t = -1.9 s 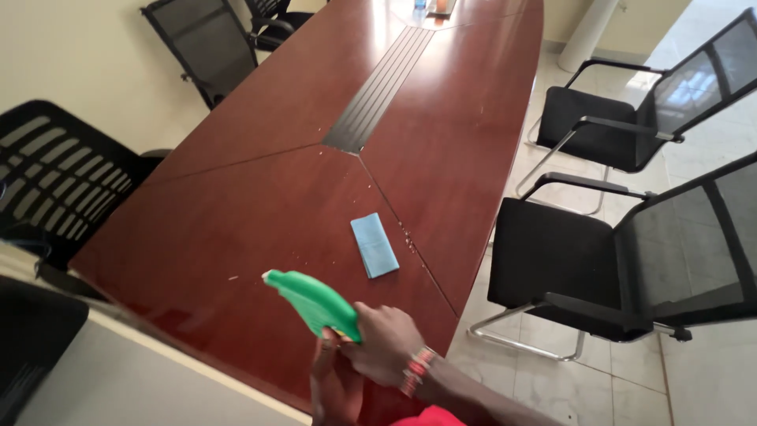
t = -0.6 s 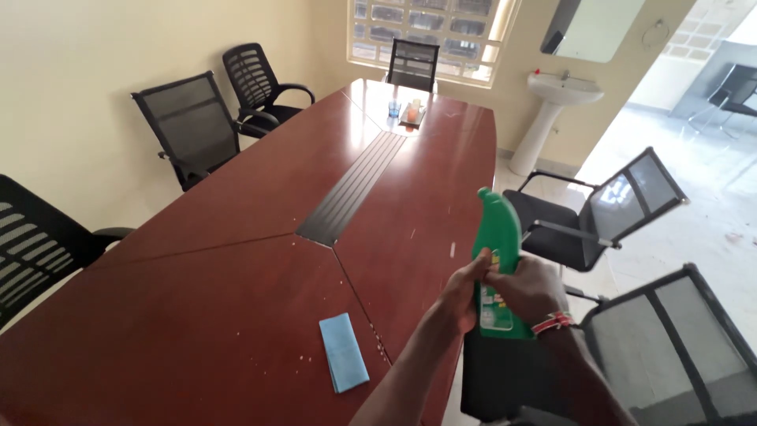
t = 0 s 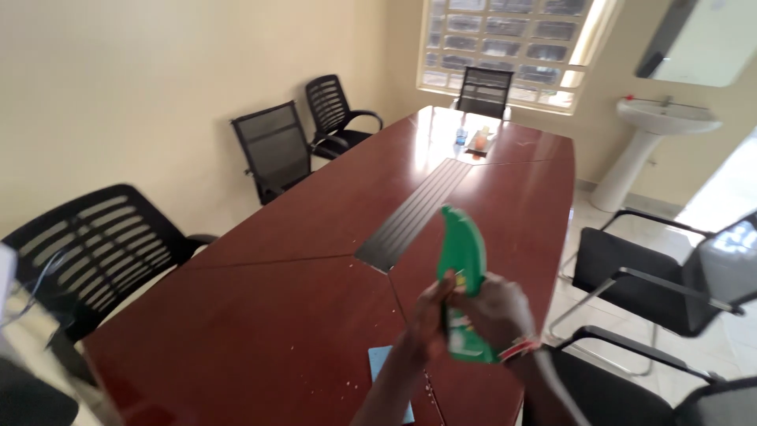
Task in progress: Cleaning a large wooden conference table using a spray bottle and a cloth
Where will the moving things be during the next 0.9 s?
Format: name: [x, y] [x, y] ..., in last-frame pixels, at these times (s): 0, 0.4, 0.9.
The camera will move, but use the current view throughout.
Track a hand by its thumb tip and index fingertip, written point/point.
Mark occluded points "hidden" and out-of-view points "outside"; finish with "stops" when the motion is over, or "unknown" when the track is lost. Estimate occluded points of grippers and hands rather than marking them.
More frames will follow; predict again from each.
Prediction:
green cleaner bottle: [464, 282] [309, 298] [267, 314]
left hand: [453, 270]/[468, 281] [301, 296]/[311, 308] [259, 312]/[285, 314]
right hand: [449, 293]/[470, 300] [305, 309]/[324, 321] [256, 327]/[287, 335]

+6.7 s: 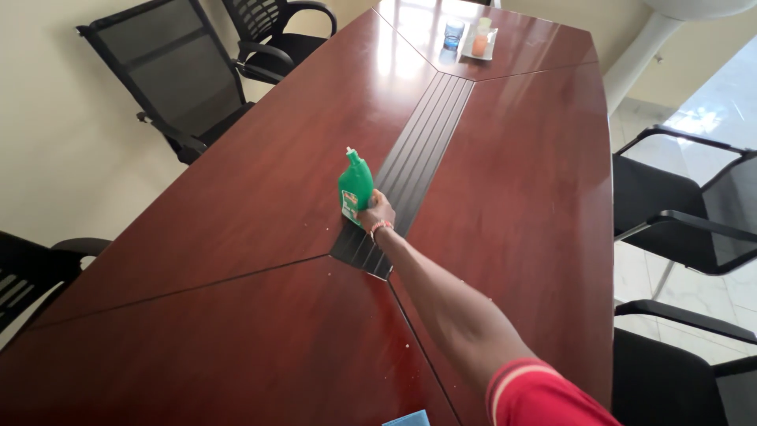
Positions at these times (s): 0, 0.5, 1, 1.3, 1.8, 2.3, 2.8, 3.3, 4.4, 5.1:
blue cleaning cloth: [408, 420] [408, 420] outside outside outside outside outside outside outside outside
right hand: [355, 214]/[371, 193] [391, 330]/[398, 298] outside outside outside outside outside outside outside outside

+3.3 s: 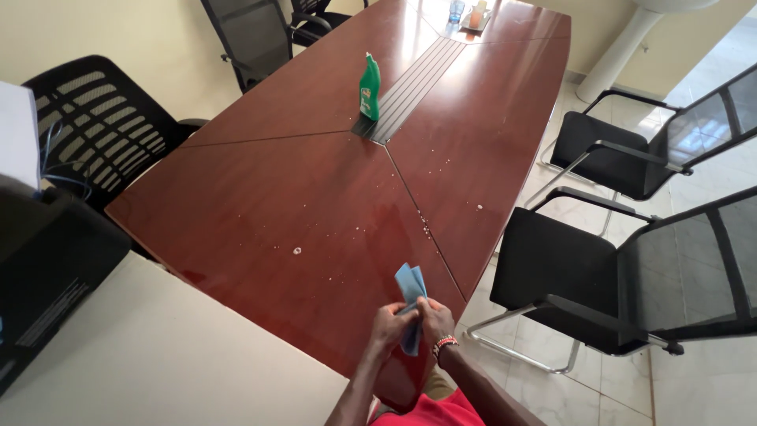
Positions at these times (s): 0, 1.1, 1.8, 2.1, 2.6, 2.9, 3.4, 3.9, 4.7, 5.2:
blue cleaning cloth: [412, 303] [413, 319] [407, 336] [409, 323] [388, 311] [400, 308] [419, 294] [419, 293] [406, 301] [401, 314]
left hand: [420, 311]/[419, 309] [404, 309]/[409, 301] [405, 311]/[407, 310] [391, 324]/[391, 311] [390, 291]/[384, 289] [387, 283]/[394, 277] [421, 317]/[421, 291] [420, 312]/[419, 306] [427, 317]/[428, 315] [379, 296]/[379, 286]
right hand: [421, 301]/[418, 312] [423, 288]/[426, 281] [412, 318]/[402, 299] [422, 303]/[418, 296] [395, 316]/[399, 286] [405, 296]/[405, 280] [426, 286]/[417, 292] [426, 293]/[423, 299] [434, 295]/[422, 299] [423, 299]/[422, 307]

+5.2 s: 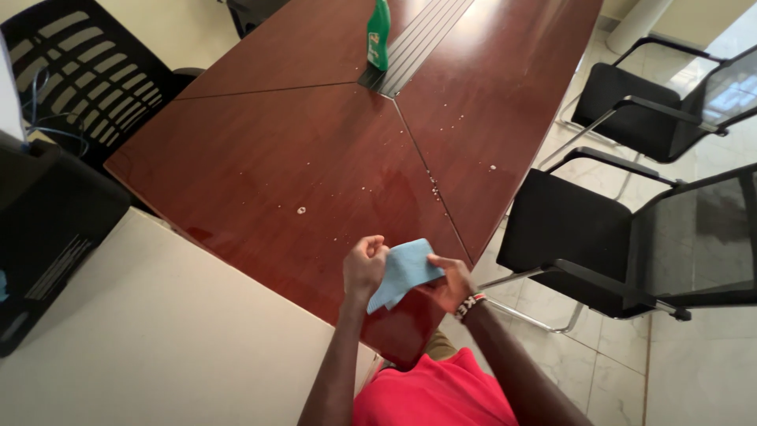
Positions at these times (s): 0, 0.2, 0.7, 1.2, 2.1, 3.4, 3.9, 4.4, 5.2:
blue cleaning cloth: [405, 270] [398, 281] [397, 280] [394, 292] [372, 269] [348, 251] [425, 248] [438, 234] [488, 195]
left hand: [383, 251]/[383, 241] [382, 268]/[371, 258] [375, 290]/[359, 280] [364, 285]/[353, 285] [328, 264]/[303, 290] [329, 263]/[303, 279] [335, 267]/[304, 286] [370, 258]/[359, 243] [391, 286]/[385, 252]
right hand: [428, 255]/[426, 263] [438, 273]/[446, 261] [421, 300]/[414, 280] [412, 292]/[412, 289] [359, 289]/[347, 266] [339, 280]/[328, 257] [402, 266]/[411, 240] [423, 254]/[425, 226] [465, 206]/[485, 188]

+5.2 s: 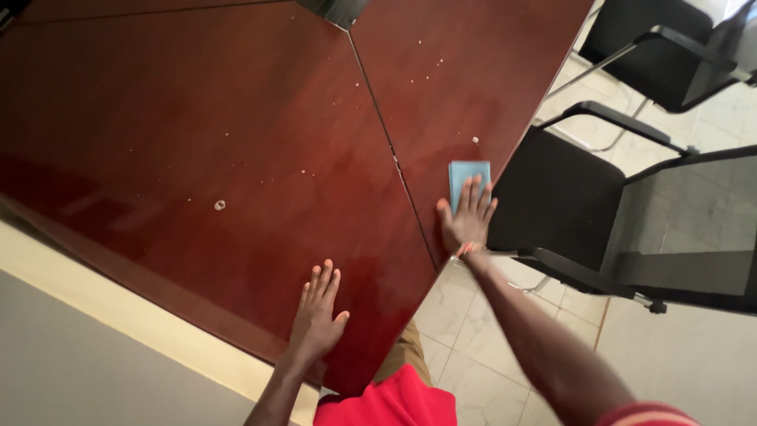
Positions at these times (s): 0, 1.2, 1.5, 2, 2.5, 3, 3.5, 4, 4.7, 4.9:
blue cleaning cloth: [470, 192] [227, 304] [200, 260] [304, 161] [367, 187] [166, 179] [143, 240] [130, 245] [171, 142] [228, 126]
left hand: [344, 313]/[336, 271] [248, 289]/[223, 292] [201, 270]/[169, 282] [212, 260]/[167, 271] [210, 257]/[157, 267] [222, 254]/[169, 265] [224, 255]/[171, 266] [228, 252]/[188, 262] [205, 245]/[167, 244] [214, 240]/[176, 237]
right hand: [440, 205]/[467, 181] [222, 338]/[208, 322] [196, 298]/[172, 275] [286, 187]/[284, 151] [319, 166]/[348, 146] [144, 202]/[153, 163] [154, 263]/[126, 265] [134, 277]/[110, 274] [139, 166]/[140, 128] [199, 145]/[205, 110]

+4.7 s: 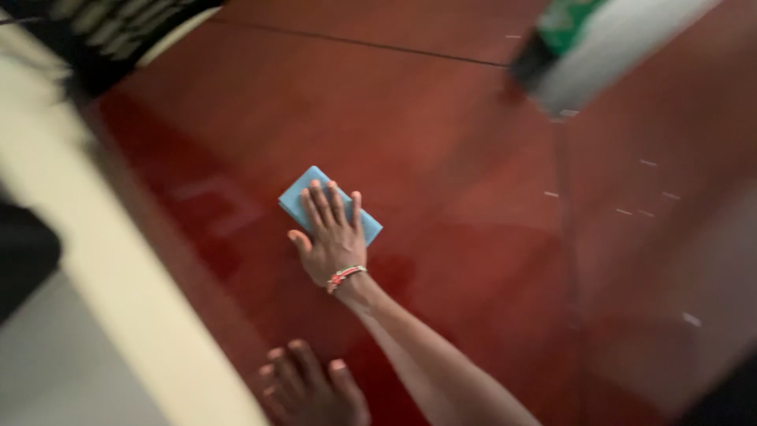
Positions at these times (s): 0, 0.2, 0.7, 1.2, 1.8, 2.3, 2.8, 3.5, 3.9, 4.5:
blue cleaning cloth: [330, 212] [394, 210] [553, 325] [590, 348] [618, 343] [661, 344] outside [645, 280] [676, 246] [609, 200]
left hand: [334, 358]/[294, 341] [346, 356]/[307, 339] [393, 340]/[355, 328] [486, 266]/[463, 235] [506, 255]/[479, 223] [498, 255]/[470, 225] [501, 252]/[473, 223] [487, 255]/[458, 224] [489, 254]/[458, 225] [478, 266]/[451, 230]
right hand: [290, 232]/[304, 189] [357, 224]/[377, 186] [508, 326]/[544, 295] [534, 342]/[582, 314] [574, 337]/[612, 306] [617, 345]/[652, 317] [713, 286]/[756, 264] [614, 259]/[667, 257] [670, 223]/[701, 205] [581, 182]/[623, 167]

